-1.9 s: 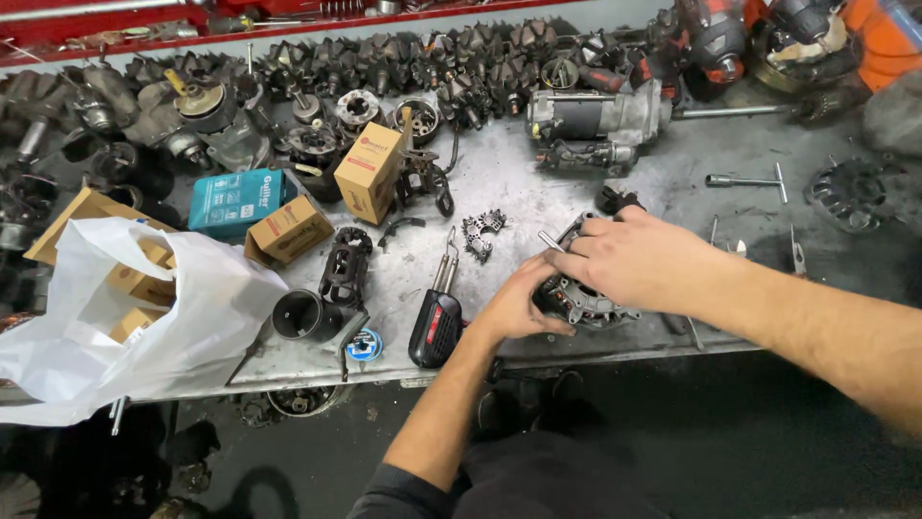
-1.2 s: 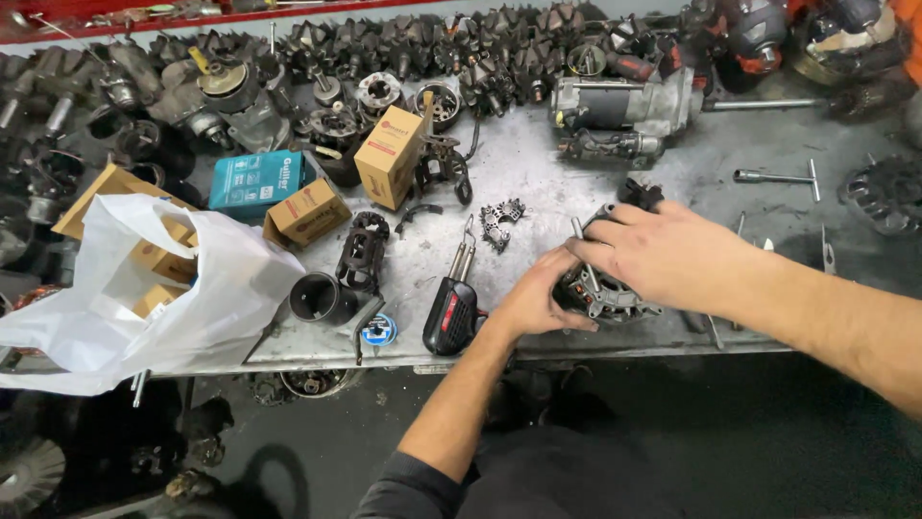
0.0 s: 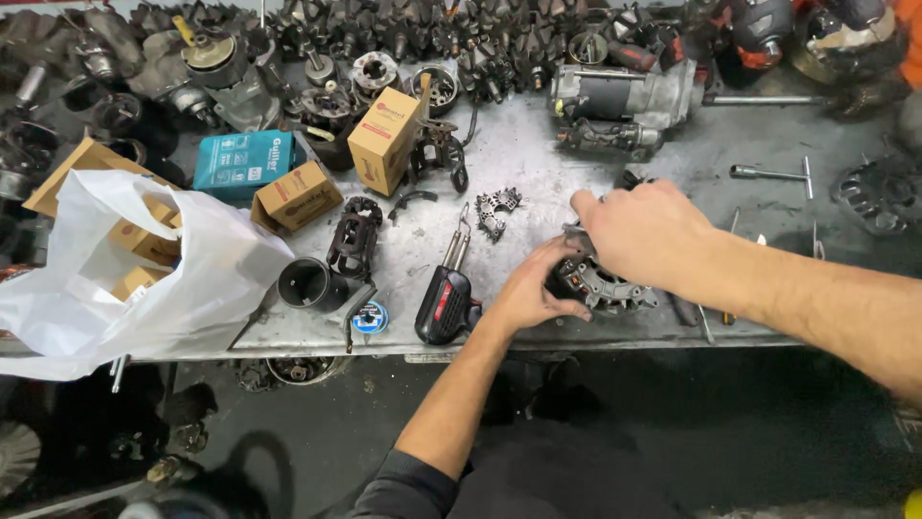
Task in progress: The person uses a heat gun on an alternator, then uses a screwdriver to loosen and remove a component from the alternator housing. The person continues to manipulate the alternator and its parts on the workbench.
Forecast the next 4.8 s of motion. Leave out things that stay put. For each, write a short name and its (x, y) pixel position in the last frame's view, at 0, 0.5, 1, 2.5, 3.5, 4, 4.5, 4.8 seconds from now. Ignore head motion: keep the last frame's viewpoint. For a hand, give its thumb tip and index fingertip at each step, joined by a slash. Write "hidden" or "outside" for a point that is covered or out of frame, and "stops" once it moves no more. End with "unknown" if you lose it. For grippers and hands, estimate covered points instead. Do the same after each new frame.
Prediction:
alternator with exposed rectifier: (602, 278) (610, 283) (614, 279) (620, 245) (636, 247) (622, 255) (612, 259) (624, 257)
T-handle socket wrench: (576, 235) (567, 237) (587, 267) (651, 267) (683, 235) (697, 265) (671, 262) (686, 247)
left hand: (587, 320)/(579, 251) (580, 279)/(582, 253) (589, 318)/(598, 238) (622, 311)/(598, 206) (615, 298)/(644, 208) (532, 272)/(670, 245) (536, 275)/(644, 255) (564, 307)/(647, 235)
right hand: (600, 237)/(598, 221) (618, 261)/(570, 246) (623, 256)/(620, 244) (650, 280)/(670, 264) (695, 251)/(684, 209) (688, 295)/(681, 269) (676, 290)/(686, 278) (689, 240)/(703, 237)

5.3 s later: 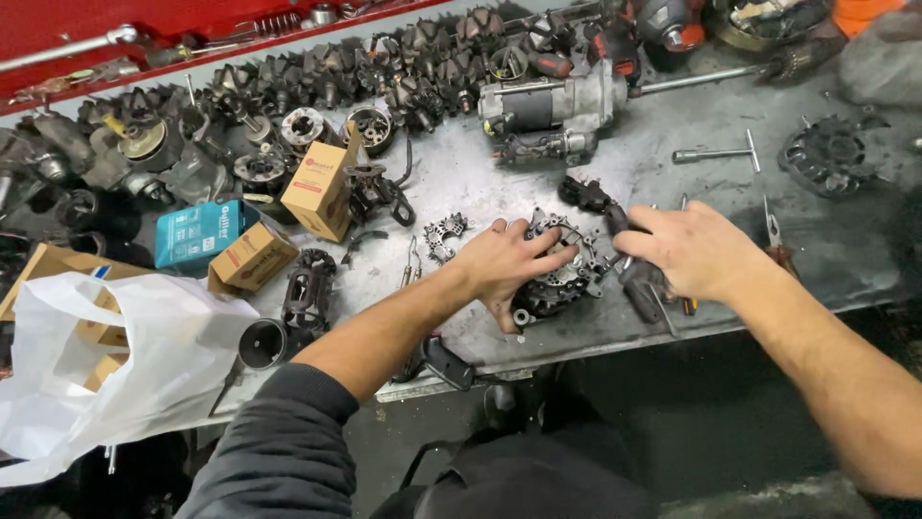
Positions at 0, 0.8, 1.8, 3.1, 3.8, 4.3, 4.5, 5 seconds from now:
T-handle socket wrench: (622, 259) (614, 221) (610, 208) (617, 277) (604, 290) (625, 252) (619, 242) (609, 278)
left hand: (499, 337)/(575, 250) (541, 339)/(572, 228) (535, 324)/(544, 233) (526, 314)/(546, 230) (519, 311)/(557, 225) (565, 316)/(536, 234) (532, 308)/(545, 232) (519, 302)/(544, 228)
right hand: (640, 272)/(623, 246) (610, 221)/(611, 195) (640, 196)/(637, 187) (621, 283)/(631, 263) (610, 298)/(599, 271) (621, 227)/(642, 214) (622, 240)/(625, 211) (645, 279)/(623, 258)

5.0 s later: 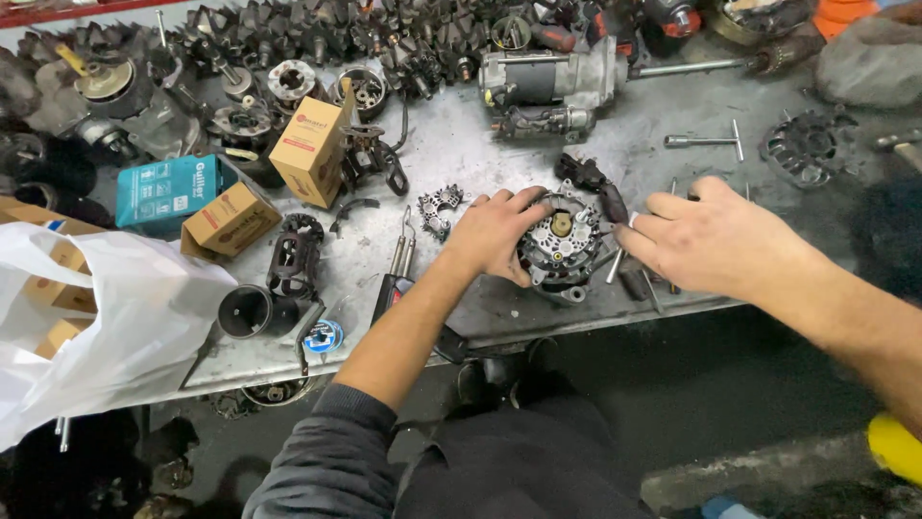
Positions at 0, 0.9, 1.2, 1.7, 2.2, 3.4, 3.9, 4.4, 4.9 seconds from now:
T-handle socket wrench: (618, 257) (636, 264) (630, 256) (621, 234) (623, 247) (616, 243) (624, 241) (621, 219) (623, 238)
left hand: (518, 282)/(547, 208) (528, 285)/(546, 213) (527, 286)/(541, 214) (529, 285)/(543, 212) (526, 287)/(545, 213) (522, 278)/(552, 208) (543, 289)/(542, 215) (517, 287)/(568, 179) (512, 273)/(588, 192)
right hand: (654, 257)/(632, 237) (673, 258)/(619, 238) (669, 245)/(611, 226) (654, 254)/(663, 239) (657, 274)/(599, 222) (669, 270)/(609, 243) (631, 229)/(652, 228) (680, 260)/(616, 217) (657, 246)/(640, 227)

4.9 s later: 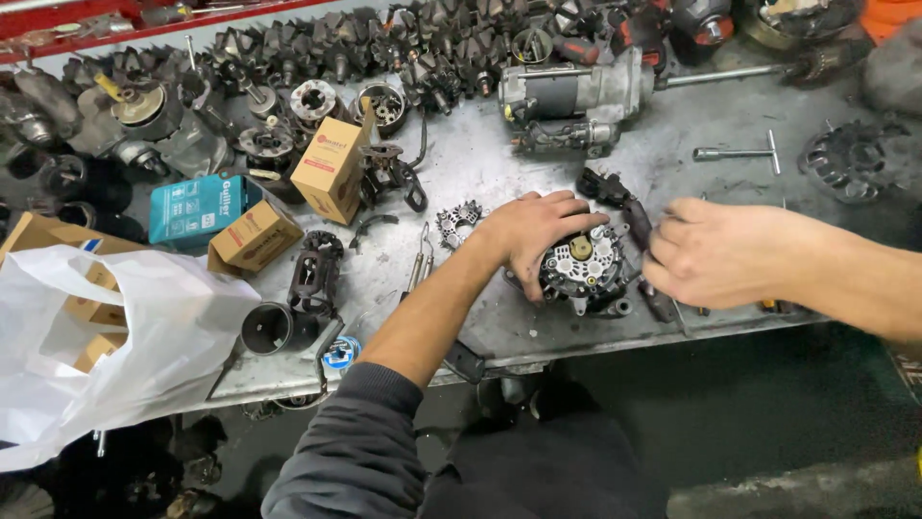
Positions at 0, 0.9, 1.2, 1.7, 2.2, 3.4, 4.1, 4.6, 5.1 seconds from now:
T-handle socket wrench: (643, 268) (654, 240) (652, 241) (644, 228) (634, 204) (608, 190) (637, 212) (596, 172) (639, 261)
left hand: (526, 296)/(607, 216) (551, 306)/(586, 209) (539, 304)/(587, 213) (555, 317)/(572, 208) (548, 340)/(560, 211) (550, 308)/(566, 213) (512, 300)/(579, 205) (577, 320)/(537, 214) (530, 308)/(572, 204)
right hand: (678, 278)/(660, 257) (630, 213)/(630, 203) (643, 258)/(632, 228) (669, 225)/(673, 221) (623, 191)/(651, 183) (609, 192)/(611, 140) (662, 208)/(660, 196) (631, 175)/(624, 164) (618, 276)/(667, 251)

